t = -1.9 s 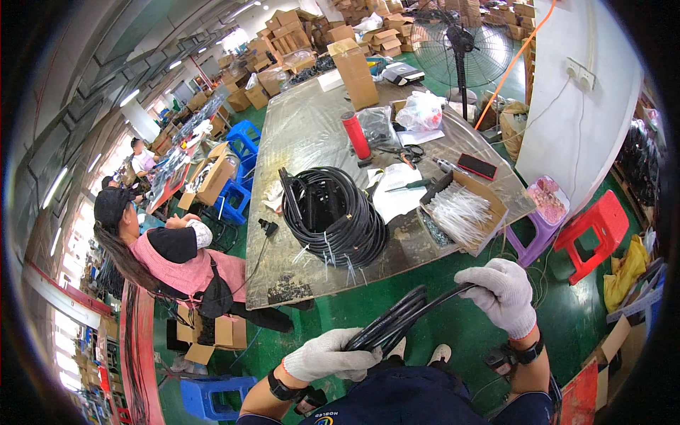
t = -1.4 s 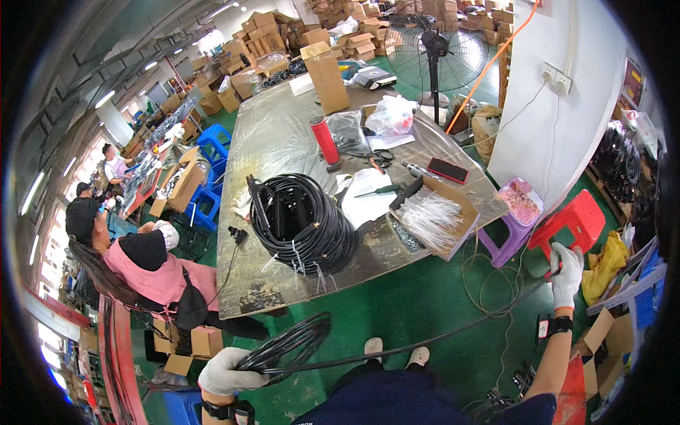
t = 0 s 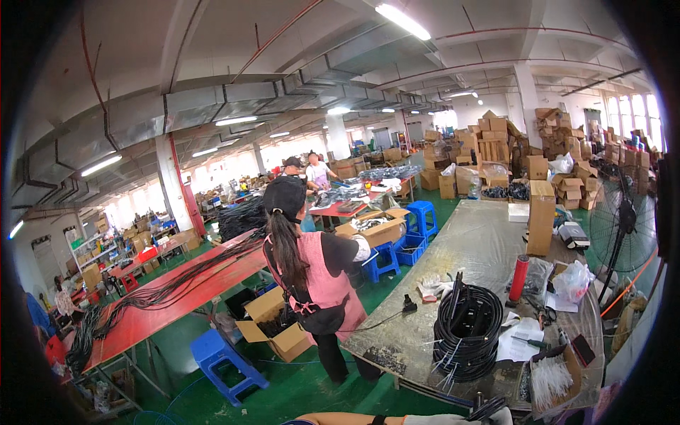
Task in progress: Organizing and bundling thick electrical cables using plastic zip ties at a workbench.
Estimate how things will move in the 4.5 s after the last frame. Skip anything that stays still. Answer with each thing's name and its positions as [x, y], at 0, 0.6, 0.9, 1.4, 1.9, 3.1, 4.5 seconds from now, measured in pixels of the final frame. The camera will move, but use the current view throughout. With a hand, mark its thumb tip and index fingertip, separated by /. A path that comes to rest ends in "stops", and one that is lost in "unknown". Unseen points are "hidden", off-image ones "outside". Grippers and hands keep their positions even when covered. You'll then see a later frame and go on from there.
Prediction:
coiled black power cable: [486, 409] [466, 411] [456, 411] [461, 386] [450, 387] [437, 406] [440, 379]
left hand: outside outside [458, 421]/[454, 403] [452, 384]/[446, 400] [432, 387]/[433, 395] [422, 406]/[422, 414] [420, 375]/[409, 368]
right hand: [486, 419]/[487, 414] outside/[458, 422] [463, 416]/[466, 408] [459, 384]/[461, 379] [541, 394]/[550, 386] [553, 373]/[555, 367] [454, 397]/[450, 393]

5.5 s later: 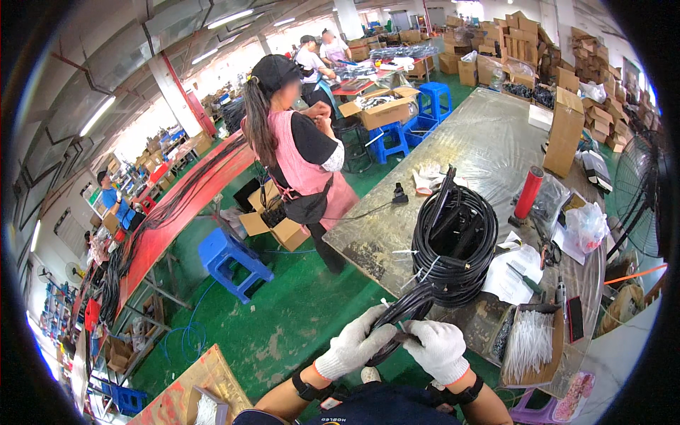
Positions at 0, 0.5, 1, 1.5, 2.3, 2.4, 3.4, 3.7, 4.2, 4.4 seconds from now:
coiled black power cable: [399, 317] [394, 318] [397, 309] [403, 312] [397, 313] [397, 313] [402, 326] [400, 328] [398, 326] [393, 330]
white plastic zip tie: [393, 317] [381, 309] [381, 299] [389, 299] [406, 300] [406, 299] [409, 321] [408, 321] [401, 325] hidden
left hand: [389, 330]/[387, 308] [384, 324]/[383, 304] [385, 325]/[385, 302] [392, 325]/[394, 303] [397, 328]/[393, 294] [397, 327]/[392, 293] [403, 345]/[399, 309] [403, 345]/[402, 312] [396, 339]/[393, 310] [397, 339]/[392, 311]
right hand: [405, 341]/[407, 329] [403, 332]/[407, 320] [409, 326]/[400, 318] [413, 324]/[407, 323] [417, 313]/[418, 301] [418, 312]/[420, 298] [417, 336]/[426, 314] [415, 335]/[425, 313] [410, 329]/[405, 318] [403, 318]/[402, 313]

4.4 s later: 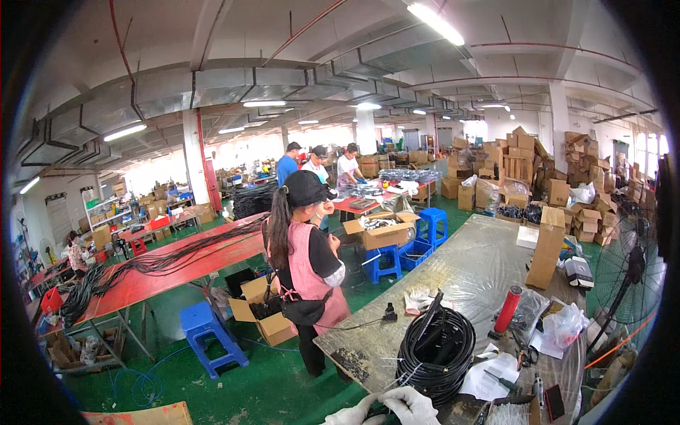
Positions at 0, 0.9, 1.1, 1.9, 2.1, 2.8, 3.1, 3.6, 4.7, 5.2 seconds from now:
coiled black power cable: [380, 410] [379, 408] [376, 408] [367, 405] [348, 393] [392, 340] [431, 317] [440, 319] [449, 288] [443, 306]
white plastic zip tie: hidden hidden hidden hidden hidden [389, 371] [413, 369] [404, 376] [420, 362] [411, 371]
left hand: [382, 418]/[379, 397] [373, 406]/[374, 392] [369, 407]/[371, 392] [361, 402]/[358, 384] [339, 382]/[329, 369] [363, 379]/[359, 356] [408, 357]/[393, 340] [403, 341]/[393, 327] [445, 329]/[451, 311] [445, 329]/[446, 309]
right hand: [391, 399]/[390, 395] [386, 399]/[383, 395] [383, 402]/[380, 398] [376, 401]/[376, 399] [375, 408]/[367, 408] [426, 352]/[472, 329] [459, 311]/[485, 285] [455, 333]/[470, 313] [459, 337]/[473, 331] [462, 334]/[478, 327]

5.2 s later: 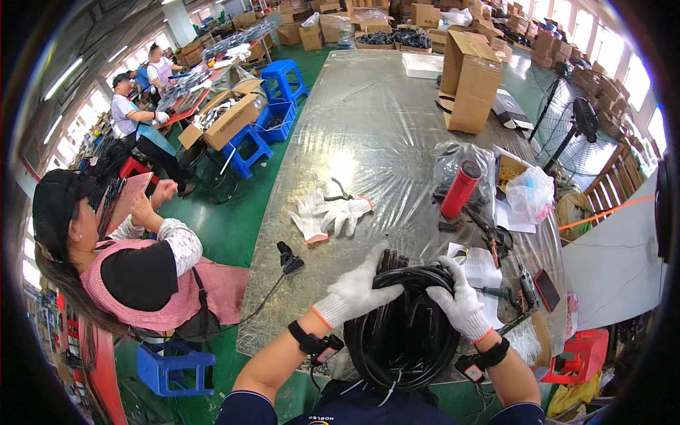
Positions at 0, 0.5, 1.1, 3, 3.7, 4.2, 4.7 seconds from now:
coiled black power cable: [404, 329] [409, 334] [402, 326] [391, 201] stops
stack of tied black cable coils: [402, 329] [401, 331] [395, 332] [392, 220] stops
left hand: [398, 293]/[377, 245] [352, 360]/[336, 315] [351, 364]/[359, 355] [256, 393]/[259, 387] [230, 402]/[233, 393] [214, 394]/[219, 384] [215, 397]/[221, 388]
right hand: [429, 292]/[443, 260] [411, 346]/[428, 318] [410, 353]/[419, 333] [405, 306]/[402, 297] [392, 344]/[390, 329] [401, 351]/[402, 336] [400, 348]/[397, 333]

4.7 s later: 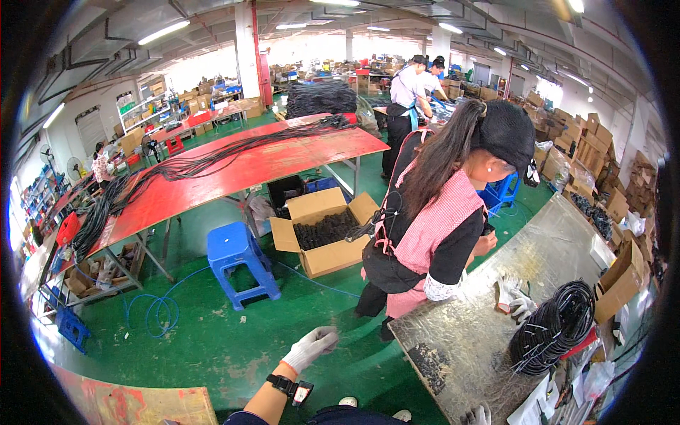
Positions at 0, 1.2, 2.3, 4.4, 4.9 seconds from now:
left hand: [334, 334]/[336, 332] [331, 337]/[332, 335] [370, 346]/[370, 341] outside outside
right hand: [481, 412]/[484, 402] [475, 410]/[471, 409] outside unknown

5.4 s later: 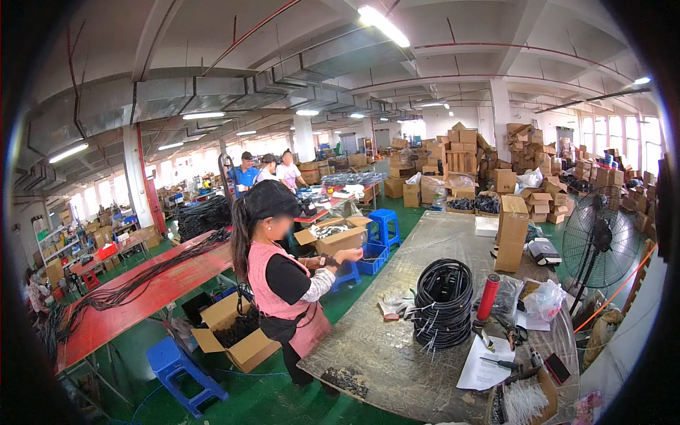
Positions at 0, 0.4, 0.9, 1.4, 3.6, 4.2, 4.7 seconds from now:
black power cable with plug: hidden [504, 412] [528, 404] [538, 409] outside outside [515, 421]
left hand: outside outside outside/[500, 404] [506, 402]/[500, 418] [517, 419]/outside outside [494, 393]/[491, 407]
right hand: outside [532, 410]/[535, 398] [548, 406]/[556, 396] [559, 424]/[566, 410] unknown

